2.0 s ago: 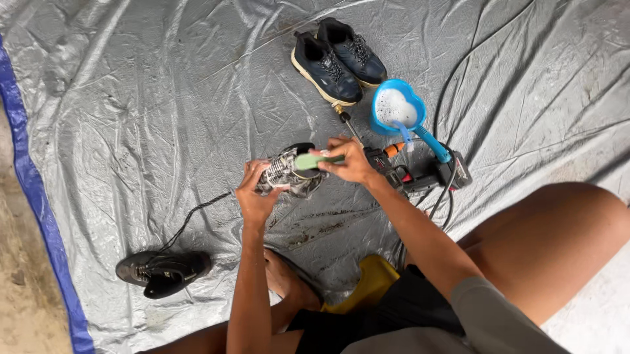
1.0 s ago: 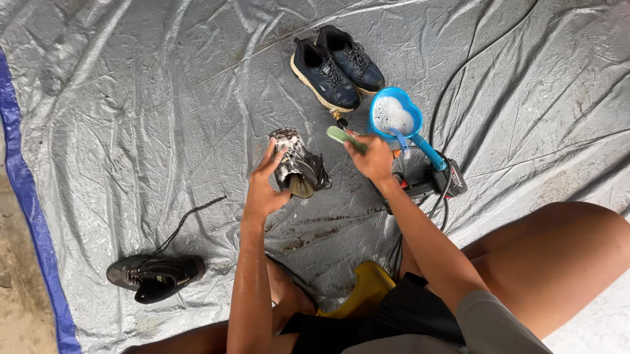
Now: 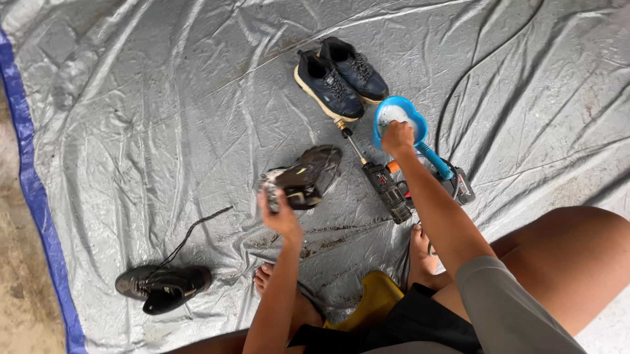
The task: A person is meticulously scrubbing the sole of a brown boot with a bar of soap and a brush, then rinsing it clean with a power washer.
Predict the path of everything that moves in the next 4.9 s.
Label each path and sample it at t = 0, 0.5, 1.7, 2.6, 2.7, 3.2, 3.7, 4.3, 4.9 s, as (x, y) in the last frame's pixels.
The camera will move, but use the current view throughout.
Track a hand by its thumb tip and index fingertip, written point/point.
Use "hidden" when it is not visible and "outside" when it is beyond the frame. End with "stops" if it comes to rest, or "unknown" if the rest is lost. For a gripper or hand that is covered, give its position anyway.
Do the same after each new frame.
dark brown boot: (304, 178) (323, 189) (322, 182) (326, 179) (327, 175) (312, 180) (312, 180) (309, 185) (307, 188)
green scrub brush: (390, 128) (348, 155) (341, 187) (322, 182) (309, 198) (324, 185) (325, 180) (324, 196) (327, 184)
left hand: (282, 188)/(265, 186) (330, 219)/(297, 183) (325, 217)/(292, 191) (328, 216)/(296, 194) (322, 213)/(294, 195) (333, 220)/(326, 209) (322, 214)/(304, 176) (315, 211)/(288, 160) (316, 219)/(300, 169)
right hand: (388, 135)/(393, 133) (348, 168)/(355, 161) (344, 201)/(348, 199) (324, 197)/(328, 193) (312, 212)/(315, 210) (322, 200)/(322, 200) (325, 200)/(327, 178) (326, 215)/(326, 193) (332, 203)/(329, 179)

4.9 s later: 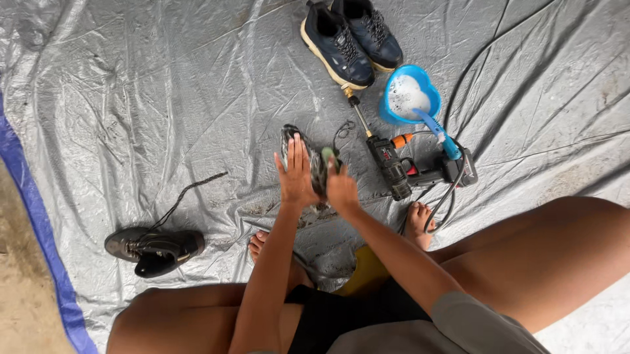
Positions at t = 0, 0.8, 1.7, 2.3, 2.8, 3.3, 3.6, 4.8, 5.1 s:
dark brown boot: (309, 162) (310, 160) (306, 137) (305, 137) (302, 140) (307, 139) (307, 138) (299, 138) (305, 138)
green scrub brush: (330, 159) (334, 174) (324, 152) (324, 124) (333, 143) (340, 170) (341, 147) (323, 128) (328, 152)
right hand: (333, 179)/(332, 154) (332, 192)/(334, 174) (328, 177)/(326, 149) (331, 145)/(328, 119) (335, 171)/(336, 142) (338, 194)/(341, 170) (339, 170)/(344, 146) (325, 148)/(325, 130) (331, 169)/(330, 148)

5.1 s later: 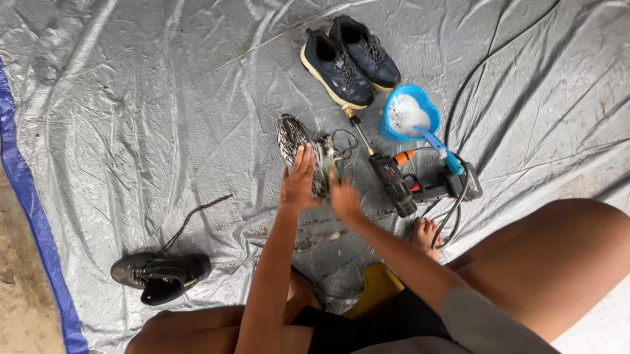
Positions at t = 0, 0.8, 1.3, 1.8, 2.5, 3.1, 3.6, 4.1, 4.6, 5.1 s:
green scrub brush: (330, 168) (397, 115) (333, 195) (340, 174) (323, 178) (312, 163) (317, 183) (320, 145) (323, 160) (337, 183)
left hand: (323, 202)/(314, 151) (323, 196)/(304, 149) (322, 195)/(302, 145) (324, 195)/(305, 143) (319, 198)/(306, 145) (315, 193)/(305, 143) (315, 197)/(304, 146) (324, 199)/(306, 146) stops
right hand: (333, 185)/(331, 164) (391, 119)/(398, 122) (328, 214)/(336, 195) (334, 193)/(345, 174) (323, 193)/(320, 179) (311, 183)/(313, 173) (318, 204)/(318, 191) (317, 160)/(320, 142) (325, 182)/(324, 158) (338, 207)/(339, 184)

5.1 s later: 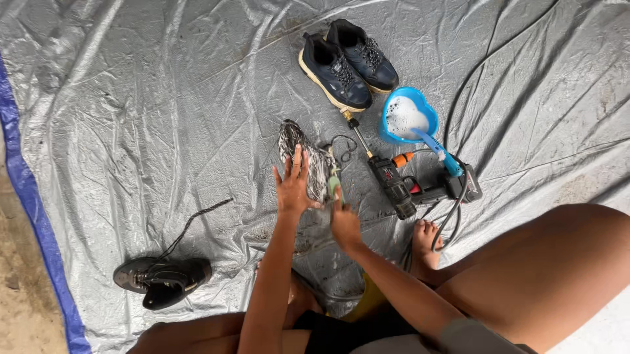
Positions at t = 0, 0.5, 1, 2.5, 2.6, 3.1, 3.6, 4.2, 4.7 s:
green scrub brush: (335, 188) (330, 194) (332, 183) (320, 123) (315, 144) (318, 158) (311, 150) (310, 126) (313, 145)
left hand: (319, 206)/(306, 153) (319, 206)/(308, 153) (305, 212)/(310, 154) (309, 206)/(309, 169) (309, 209)/(309, 175) stops
right hand: (336, 212)/(337, 188) (329, 216)/(331, 193) (328, 200)/(331, 182) (315, 136)/(322, 119) (311, 167)/(317, 145) (316, 178)/(321, 158) (310, 170)/(313, 148) (305, 141)/(309, 123) (304, 165)/(313, 144)

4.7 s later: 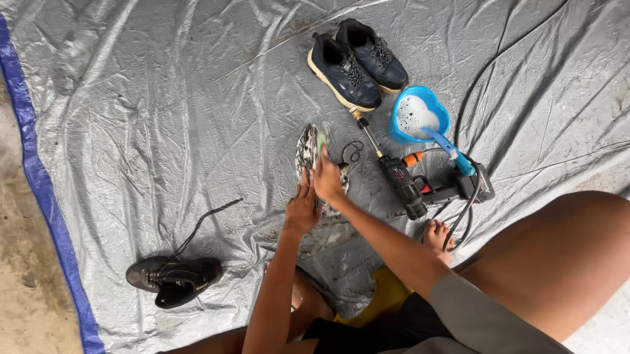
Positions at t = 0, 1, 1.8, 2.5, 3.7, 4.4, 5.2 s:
green scrub brush: (322, 145) (328, 177) (320, 126) (322, 159) (408, 108) (352, 123) (339, 158)
left hand: (322, 210)/(314, 173) (321, 205)/(316, 168) (324, 207)/(317, 172) (320, 213)/(321, 176) (313, 192)/(315, 144) (299, 151)/(303, 147) (316, 179)/(316, 173)
right hand: (313, 165)/(322, 143) (326, 194)/(330, 174) (316, 145)/(323, 126) (320, 179)/(323, 155) (407, 117)/(411, 108) (352, 137)/(353, 120) (343, 185)/(337, 165)

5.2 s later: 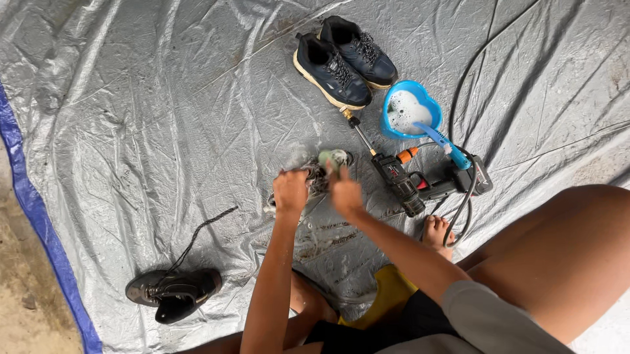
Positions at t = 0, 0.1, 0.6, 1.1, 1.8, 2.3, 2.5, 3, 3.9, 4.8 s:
dark brown boot: (312, 180) (310, 177) (312, 181) (312, 179) (314, 174) (313, 179) (316, 179) (314, 181) (311, 193) (302, 194)
green scrub brush: (328, 162) (327, 166) (325, 177) (340, 159) (346, 166) (346, 167) (346, 153) (345, 169) (358, 195) (348, 174)
left hand: (307, 185)/(307, 178) (304, 182)/(309, 178) (305, 183)/(310, 180) (303, 183)/(310, 178) (301, 181)/(309, 180) (309, 182)/(310, 184) (309, 175)/(312, 181) (306, 186)/(311, 183) (305, 195)/(313, 192) (324, 206)/(328, 177)
right hand: (334, 189)/(327, 170) (333, 189)/(325, 173) (330, 199)/(321, 178) (339, 172)/(339, 168) (347, 177)/(346, 174) (347, 180)/(346, 174) (348, 165)/(348, 161) (348, 183)/(346, 171) (362, 201)/(358, 193) (349, 186)/(348, 172)

